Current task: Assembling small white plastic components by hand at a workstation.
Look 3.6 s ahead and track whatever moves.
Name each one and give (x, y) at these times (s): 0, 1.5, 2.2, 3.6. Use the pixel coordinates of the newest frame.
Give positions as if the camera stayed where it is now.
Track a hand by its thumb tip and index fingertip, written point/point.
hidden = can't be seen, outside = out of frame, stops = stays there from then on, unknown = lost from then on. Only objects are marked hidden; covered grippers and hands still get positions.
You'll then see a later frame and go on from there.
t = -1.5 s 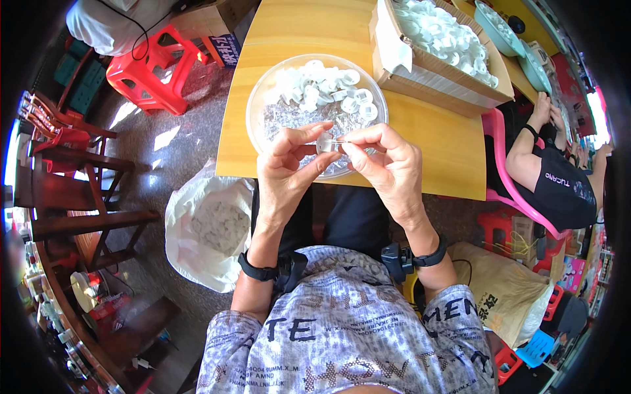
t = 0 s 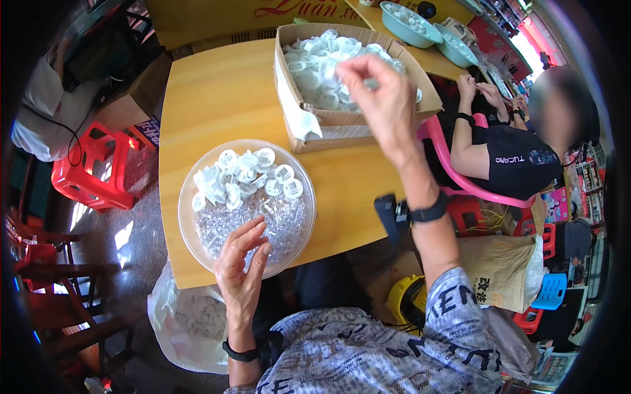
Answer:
white round plastic component: hidden (252, 224) (252, 222) (267, 228)
small clear plastic pin: hidden hidden (266, 195) (266, 224)
left hand: (268, 244)/(260, 224) (261, 233)/(251, 215) (255, 232)/(238, 208) (263, 235)/(260, 224)
right hand: (341, 76)/(344, 74) (273, 198)/(275, 190) (272, 196)/(276, 194) (275, 225)/(274, 220)

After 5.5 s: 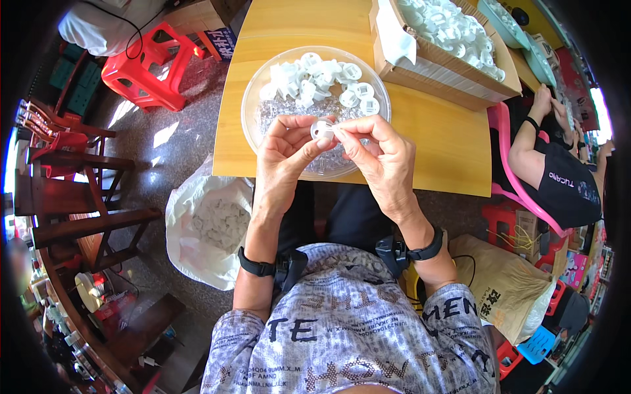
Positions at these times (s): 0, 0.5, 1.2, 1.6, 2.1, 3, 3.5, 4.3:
white round plastic component: (321, 131) (322, 131) (321, 131) (320, 132) (324, 130) (320, 135) (331, 140) hidden
small clear plastic pin: (331, 129) (331, 129) (330, 130) (330, 130) (335, 128) (330, 132) (340, 139) hidden
right hand: (343, 136)/(345, 132) (342, 137)/(344, 133) (339, 141)/(342, 134) (342, 138)/(344, 132) (346, 131)/(349, 128) (341, 128)/(339, 127) (356, 135)/(353, 136) (348, 125)/(356, 121)

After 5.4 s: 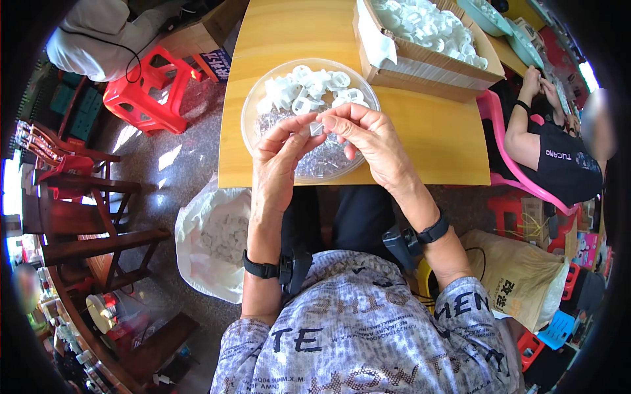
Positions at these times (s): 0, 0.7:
white round plastic component: (315, 128) (318, 141)
left hand: (302, 130)/(309, 119) (314, 143)/(313, 140)
right hand: (329, 119)/(321, 123) (332, 138)/(333, 132)

